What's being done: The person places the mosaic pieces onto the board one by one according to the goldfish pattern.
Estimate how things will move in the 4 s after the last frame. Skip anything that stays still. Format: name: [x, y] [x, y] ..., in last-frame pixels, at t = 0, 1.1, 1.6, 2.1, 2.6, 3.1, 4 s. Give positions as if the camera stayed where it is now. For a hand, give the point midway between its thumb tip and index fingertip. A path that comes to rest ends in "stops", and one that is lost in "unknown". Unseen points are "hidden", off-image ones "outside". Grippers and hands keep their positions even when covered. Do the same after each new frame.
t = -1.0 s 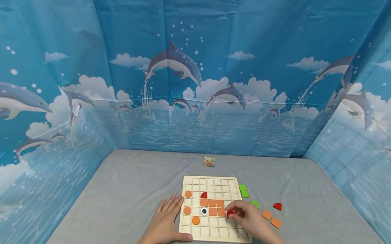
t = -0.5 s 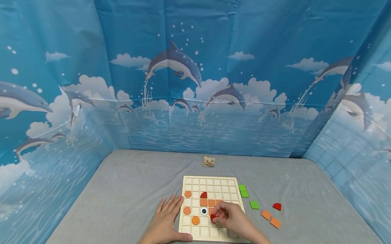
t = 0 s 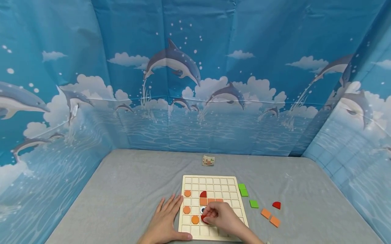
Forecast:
right hand: [209, 218] [210, 221] [210, 222] [211, 222] [213, 221] [228, 214] [264, 210]

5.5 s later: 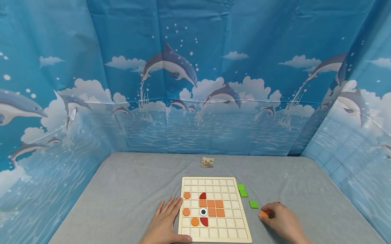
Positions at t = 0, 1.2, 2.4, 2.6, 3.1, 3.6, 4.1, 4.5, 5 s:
orange square tile: [263, 214] [251, 215] [216, 221] [214, 222] stops
right hand: [265, 216] [254, 217] [221, 221] stops

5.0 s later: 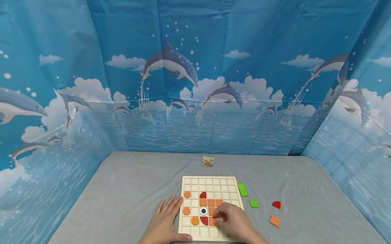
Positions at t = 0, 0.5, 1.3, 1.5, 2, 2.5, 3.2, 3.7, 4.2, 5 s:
orange square tile: [275, 221] [275, 221] [275, 221] [275, 221] [275, 221] [274, 224] [273, 223] [268, 222] [248, 218] [227, 218]
right hand: [219, 221] [230, 217] [263, 215] [266, 217] [274, 222] [277, 226] [274, 223] [268, 223] [249, 218] [230, 219]

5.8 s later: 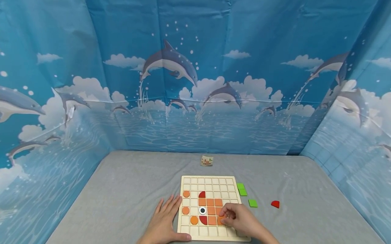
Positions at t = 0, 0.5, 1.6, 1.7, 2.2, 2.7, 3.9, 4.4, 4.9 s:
right hand: [225, 219] [226, 220] [226, 221] [226, 221] [227, 218] [246, 208] [280, 206] [278, 209] [280, 211]

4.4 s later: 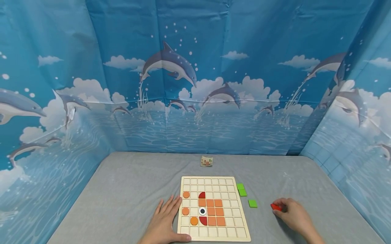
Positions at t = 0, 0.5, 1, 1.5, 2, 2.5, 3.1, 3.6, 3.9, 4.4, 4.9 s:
red quarter-circle tile: [276, 207] [275, 209] [264, 211] [246, 213] [234, 219] [230, 221] stops
right hand: [278, 209] [279, 211] [271, 214] [251, 215] [240, 219] [236, 219] [234, 219] [234, 220] [234, 220] [237, 216] [249, 207]

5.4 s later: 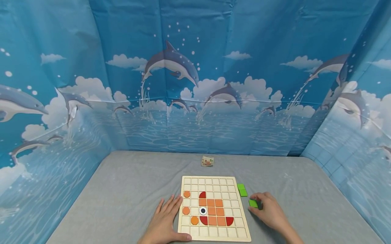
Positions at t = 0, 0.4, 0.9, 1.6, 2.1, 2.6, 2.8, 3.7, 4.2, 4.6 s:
green square tile: [253, 203] [253, 204] [255, 207] [254, 207] [246, 204] [234, 193] [229, 190] [224, 188] stops
right hand: [255, 204] [256, 206] [258, 208] [259, 208] [251, 202] [240, 192] [236, 189] [230, 187] stops

